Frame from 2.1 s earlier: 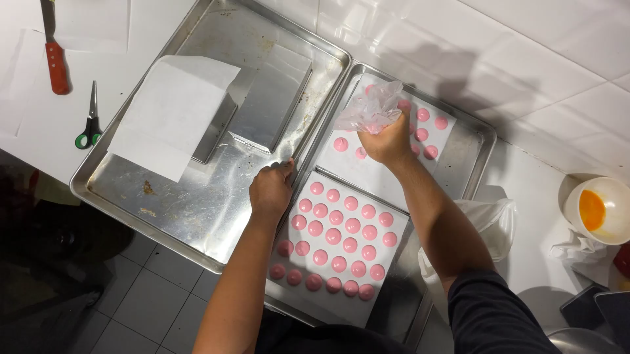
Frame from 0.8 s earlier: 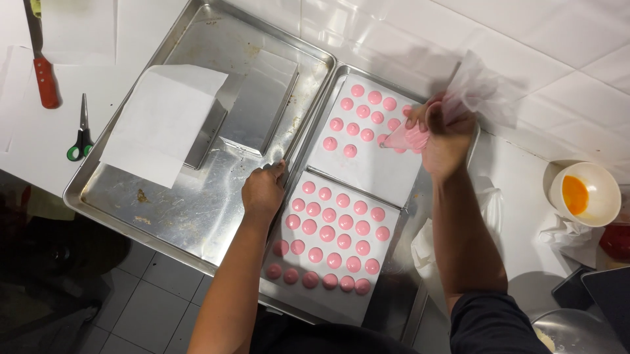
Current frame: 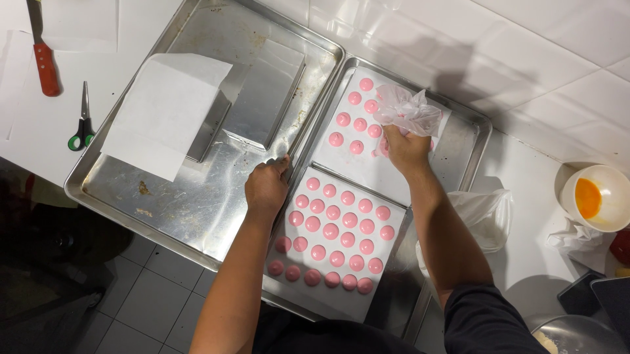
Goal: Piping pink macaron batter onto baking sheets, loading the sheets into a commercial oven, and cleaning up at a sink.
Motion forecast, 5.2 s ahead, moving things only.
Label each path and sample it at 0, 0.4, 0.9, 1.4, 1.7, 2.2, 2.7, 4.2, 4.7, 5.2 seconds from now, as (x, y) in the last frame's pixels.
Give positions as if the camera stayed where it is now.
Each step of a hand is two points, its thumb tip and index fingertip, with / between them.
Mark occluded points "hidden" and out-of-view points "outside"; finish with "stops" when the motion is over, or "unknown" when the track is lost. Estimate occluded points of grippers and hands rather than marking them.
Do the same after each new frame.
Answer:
piping bag of pink batter: (404, 123) (403, 124) (403, 123) (412, 120) (444, 128) (418, 134) (417, 133) (440, 145) (443, 145) (486, 152)
right hand: (384, 127)/(386, 145) (384, 122)/(388, 142) (385, 124)/(389, 143) (391, 117)/(396, 139) (422, 114)/(424, 146) (400, 133)/(399, 135) (404, 127)/(405, 118) (425, 137)/(425, 130) (428, 135)/(428, 128) (475, 132)/(475, 152)

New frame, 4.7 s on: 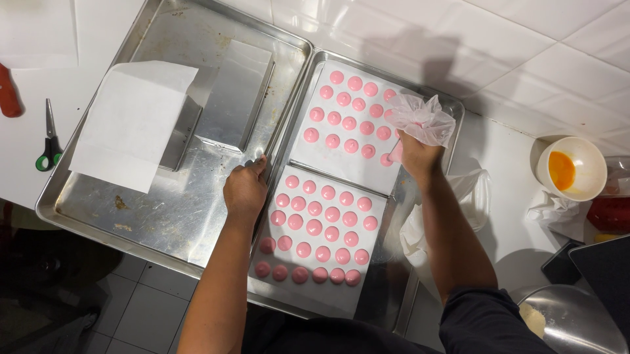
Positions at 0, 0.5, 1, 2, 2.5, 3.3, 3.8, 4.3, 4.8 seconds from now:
piping bag of pink batter: (417, 131) (455, 134) (476, 159) (414, 159) (413, 158) (421, 156) (391, 150) (382, 148) (380, 147)
right hand: (403, 123)/(401, 116) (443, 116)/(445, 135) (464, 139)/(476, 131) (403, 146)/(416, 135) (402, 146)/(413, 135) (407, 147)/(418, 135) (381, 141)/(390, 128) (375, 139)/(383, 126) (374, 140)/(381, 126)

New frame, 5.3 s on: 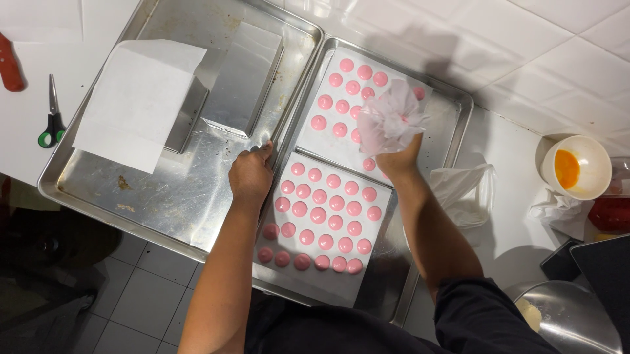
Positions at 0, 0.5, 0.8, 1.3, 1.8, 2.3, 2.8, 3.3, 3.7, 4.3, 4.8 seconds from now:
piping bag of pink batter: (389, 126) (373, 124) (372, 125) (372, 123) (412, 97) (365, 105) (350, 115) (349, 115) (350, 115) (351, 100) (333, 108)
right hand: (377, 123)/(385, 109) (362, 119)/(374, 106) (365, 121)/(374, 106) (365, 121)/(371, 107) (386, 100)/(390, 88) (349, 110)/(351, 96) (342, 123)/(346, 123) (346, 123)/(351, 122) (346, 122)/(353, 116) (340, 95)/(350, 88) (325, 114)/(340, 113)

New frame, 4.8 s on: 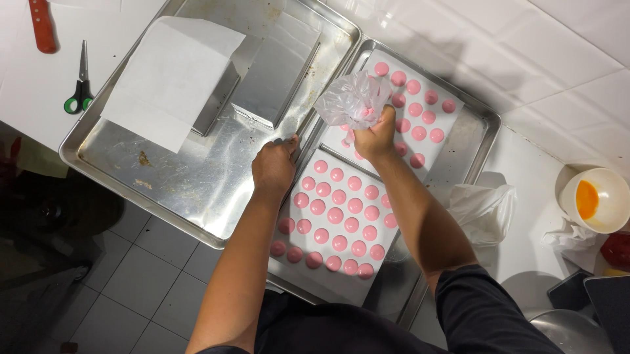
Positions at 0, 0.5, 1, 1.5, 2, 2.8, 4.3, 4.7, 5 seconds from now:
piping bag of pink batter: (359, 109) (359, 109) (436, 115) (485, 353) outside (119, 345) (76, 313) (71, 312) (67, 315)
metal baking tray of pink macarons: (377, 177) (377, 177) (377, 177) (377, 177) (377, 177) (380, 184) stops
left hand: (290, 151)/(297, 141) (290, 151)/(297, 141) (290, 149)/(296, 143) (230, 231)/(235, 233) outside outside/(131, 328) (96, 333)/(93, 306) (88, 333)/(87, 299) (81, 336)/(82, 301)
right hand: (351, 115)/(365, 115) (351, 116)/(362, 116) (453, 92)/(450, 118) (502, 347)/(489, 339) (299, 342)/(281, 321) (322, 299)/(312, 293) (322, 293)/(309, 296) (322, 294)/(311, 296) (321, 288)/(309, 290)

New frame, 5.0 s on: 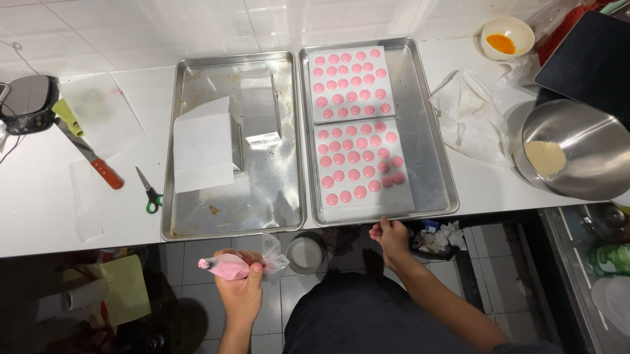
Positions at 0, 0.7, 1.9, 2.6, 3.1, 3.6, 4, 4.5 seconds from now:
piping bag of pink batter: (241, 265) (228, 278) (341, 146) (241, 128) (291, 171) (252, 193) (281, 151) (288, 133)
white parchment sheet: (204, 147) (204, 147) (204, 147) (204, 147) (204, 147) (211, 145) (232, 108) (253, 96)
left hand: (257, 265)/(243, 261) (245, 276)/(232, 273) (283, 202)/(303, 178) (85, 204)/(105, 200) (150, 164)/(156, 161) (191, 117)/(183, 117) (210, 82)/(210, 66) (243, 82)/(241, 63)
right hand: (384, 217)/(378, 225) (392, 215)/(386, 223) (339, 137)/(350, 111) (253, 107)/(238, 123) (304, 154)/(289, 161) (238, 180)/(240, 185) (258, 140)/(267, 145) (270, 127)/(281, 133)

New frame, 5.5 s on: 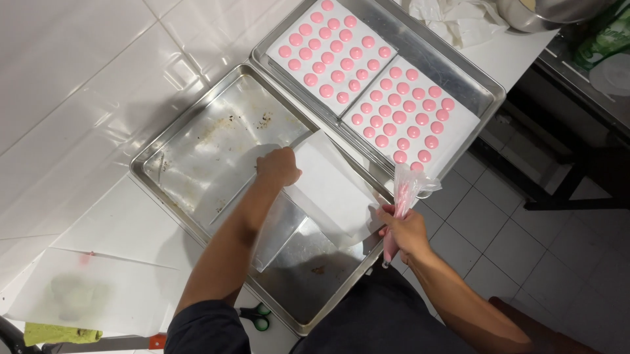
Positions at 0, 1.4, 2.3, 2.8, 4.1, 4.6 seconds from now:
piping bag of pink batter: (402, 208) (299, 119) (279, 128) (285, 123) (290, 124) (325, 115)
left hand: (297, 171)/(288, 163) (383, 217)/(357, 194) stops
right hand: (379, 212)/(385, 212) (275, 133)/(291, 146) (270, 141)/(268, 144) (273, 143)/(279, 150) (289, 138)/(294, 146) (302, 133)/(320, 140)

